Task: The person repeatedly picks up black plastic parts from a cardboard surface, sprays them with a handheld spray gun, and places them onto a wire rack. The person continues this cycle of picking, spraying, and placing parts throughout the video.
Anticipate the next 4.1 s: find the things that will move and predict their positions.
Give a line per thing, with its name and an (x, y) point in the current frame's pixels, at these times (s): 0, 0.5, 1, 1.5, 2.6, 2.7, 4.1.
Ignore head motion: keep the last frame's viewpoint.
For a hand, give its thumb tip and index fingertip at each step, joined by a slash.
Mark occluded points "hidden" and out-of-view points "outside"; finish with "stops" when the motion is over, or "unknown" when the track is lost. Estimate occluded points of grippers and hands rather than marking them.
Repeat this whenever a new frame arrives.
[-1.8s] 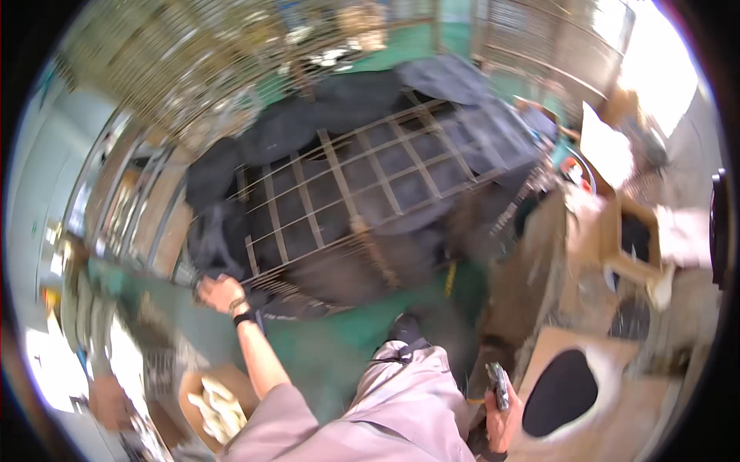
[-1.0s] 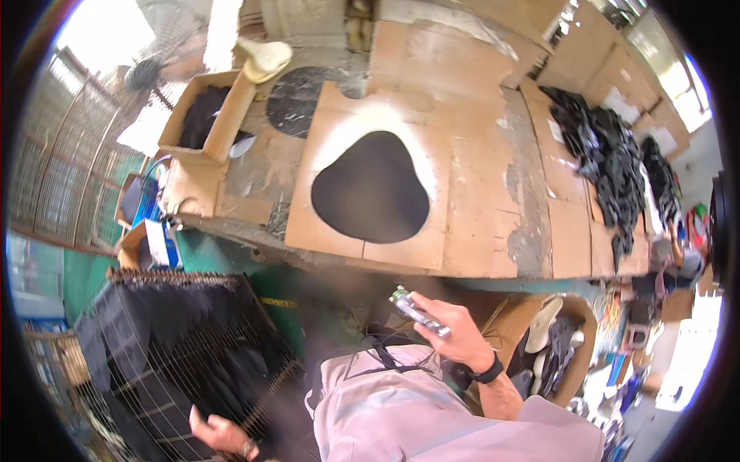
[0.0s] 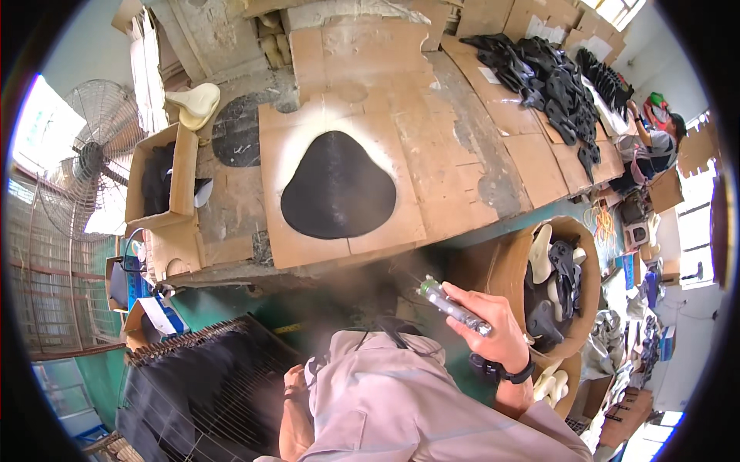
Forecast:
metal spray gun: (454, 307) (440, 301) (473, 289) (465, 308) (480, 304) (479, 295) (367, 273)
black saddle cover: (338, 189) (338, 189) (338, 189) (338, 189) (337, 190) (339, 186) outside
left hand: (301, 366)/(303, 364) (299, 351)/(295, 345) (302, 358)/(302, 355) (297, 337)/(295, 332) (297, 213)/(292, 210) (299, 201)/(298, 203) outside
right hand: (457, 319)/(452, 281) (440, 314)/(436, 277) (470, 305)/(469, 268) (465, 320)/(464, 280) (476, 315)/(482, 285) (476, 307)/(479, 275) (379, 280)/(382, 277)

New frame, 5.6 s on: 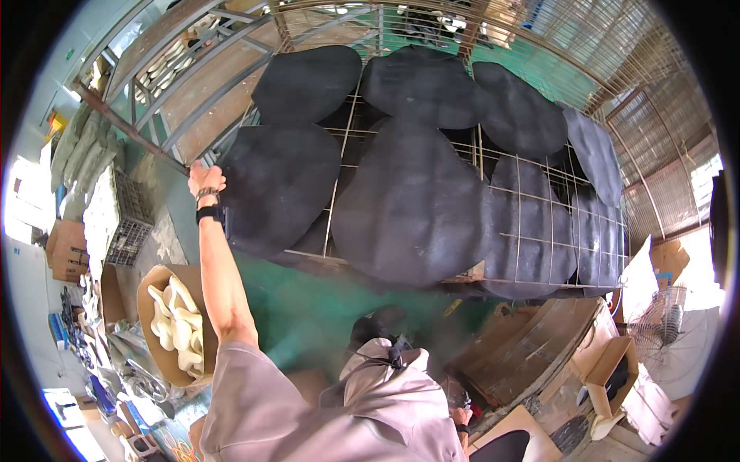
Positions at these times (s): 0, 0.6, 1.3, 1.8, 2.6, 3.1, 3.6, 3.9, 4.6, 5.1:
metal spray gun: (460, 400) (452, 418) outside outside outside outside outside outside outside outside
black saddle cover: (503, 448) (503, 448) (503, 448) (503, 448) (503, 448) (503, 448) (503, 448) (503, 448) (503, 448) (490, 457)
left hand: (214, 168)/(204, 161) (456, 323)/(466, 307) (382, 316)/(379, 314) (488, 353)/(491, 349) (466, 336)/(467, 333) (467, 333)/(467, 332) (474, 335)/(473, 336) (474, 340)/(472, 340) (506, 398)/(508, 397) (510, 424)/(516, 425)
right hand: (449, 407)/(452, 407) (445, 423)/(452, 415) outside outside outside outside outside outside outside outside

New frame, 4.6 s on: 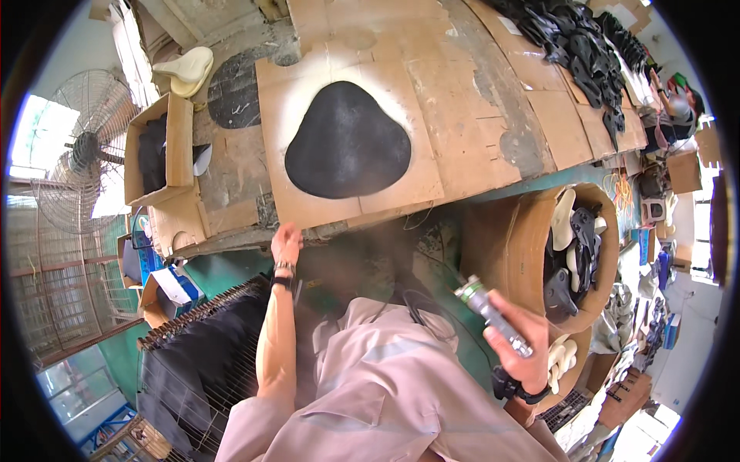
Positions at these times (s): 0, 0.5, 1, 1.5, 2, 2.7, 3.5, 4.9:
metal spray gun: (494, 316) (513, 315) (491, 278) (402, 261) (358, 283) (505, 251) (487, 302) (498, 266)
black saddle cover: (347, 144) (348, 144) (316, 131) (141, 450) (237, 453) hidden hidden hidden
left hand: (297, 232)/(294, 225) (304, 185)/(296, 177) (265, 154)/(263, 148) (167, 436)/(131, 418) (290, 448)/(284, 435) (318, 316)/(319, 314) (308, 302)/(309, 301) (310, 291)/(311, 290)
right hand: (494, 328)/(502, 291) (505, 325)/(517, 290) (488, 290)/(489, 257) (411, 269)/(381, 251) (370, 290)/(340, 280) (494, 271)/(499, 229) (483, 317)/(484, 275) (495, 282)/(502, 240)

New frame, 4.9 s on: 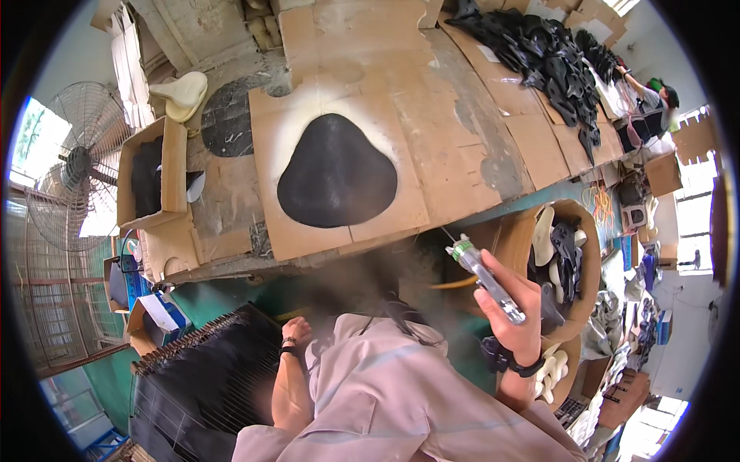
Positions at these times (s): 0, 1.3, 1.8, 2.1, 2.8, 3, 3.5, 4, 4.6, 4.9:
metal spray gun: (486, 280) (487, 330) (470, 310) (433, 294) (353, 308) (344, 309) (341, 313) (332, 313) (343, 307) (351, 304)
black saddle cover: hidden hidden hidden outside outside outside outside outside (243, 459) outside
black saddle cover: (336, 176) (336, 176) (318, 167) (227, 215) (152, 409) (167, 409) (171, 414) stops
left hand: (301, 318)/(302, 317) (297, 215)/(288, 208) (270, 183)/(270, 176) (174, 265)/(172, 245) (161, 446)/(163, 445) (188, 453)/(182, 452) outside (234, 459)/outside outside outside
right hand: (484, 295)/(488, 256) (483, 338)/(489, 306) (466, 319)/(467, 291) (431, 307)/(421, 277) (361, 318)/(336, 297) (354, 321)/(328, 300) (349, 322)/(324, 304) (348, 316)/(318, 309) (352, 309)/(325, 303) (363, 307)/(335, 300)

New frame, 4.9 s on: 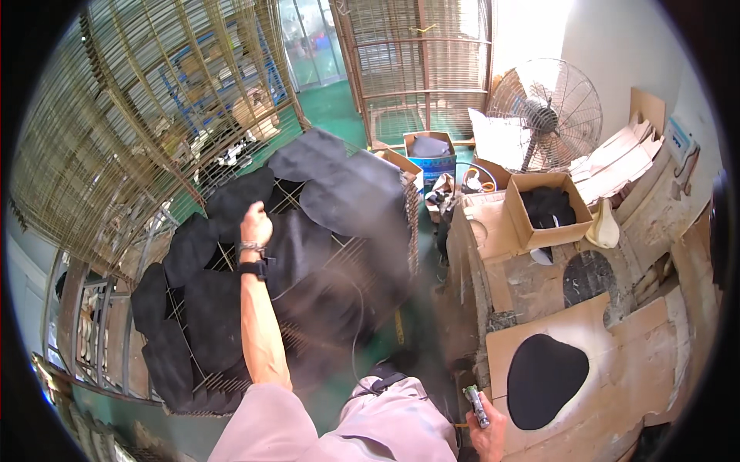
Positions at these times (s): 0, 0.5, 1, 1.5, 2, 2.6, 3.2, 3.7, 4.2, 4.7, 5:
metal spray gun: (476, 405) (464, 417) hidden hidden hidden outside outside outside outside outside outside
hinged wire rack shelf: hidden (155, 164) (151, 134) (139, 125) (155, 175) (392, 235) stops
left hand: (262, 216)/(260, 203) (139, 143)/(140, 122) (144, 97)/(141, 89) (132, 79)/(128, 76) (156, 167)/(156, 159) (394, 353)/(399, 351) (403, 342)/(406, 339) (388, 345)/(392, 344) (394, 341)/(398, 339) (389, 340)/(393, 339) (398, 343)/(401, 342)
right hand: (473, 415)/(481, 394) (460, 427)/(467, 405) (441, 381)/(441, 367) (427, 365)/(427, 351) (454, 401)/(452, 384) outside outside outside outside outside outside

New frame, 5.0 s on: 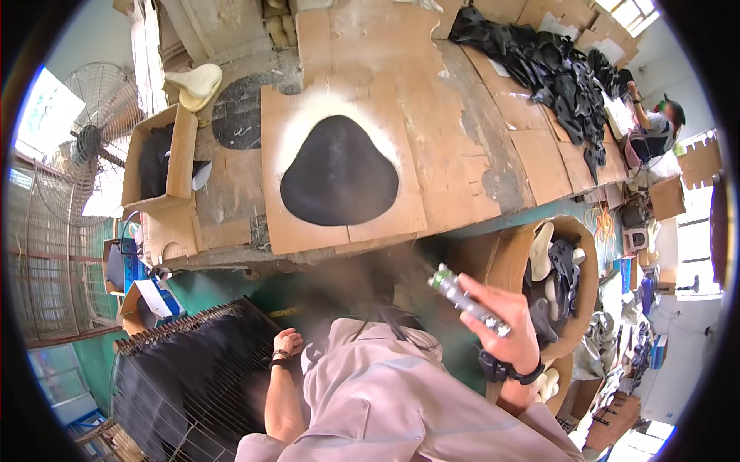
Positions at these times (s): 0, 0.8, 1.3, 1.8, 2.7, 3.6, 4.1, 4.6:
metal spray gun: (469, 301) (465, 314) (488, 333) (465, 305) (309, 321) (397, 312) (457, 302) (486, 298)
black saddle cover: (339, 174) (339, 174) (340, 175) (327, 152) (73, 385) hidden hidden hidden
left hand: (294, 335)/(293, 329) (274, 261)/(273, 255) (300, 214)/(293, 206) (280, 157)/(278, 165) (84, 428)/(79, 423) unknown
right hand: (468, 315)/(467, 275) (464, 323)/(468, 290) (482, 341)/(492, 310) (462, 315)/(465, 289) (318, 334)/(298, 309) (400, 324)/(390, 293) (455, 311)/(456, 272) (478, 315)/(481, 279)

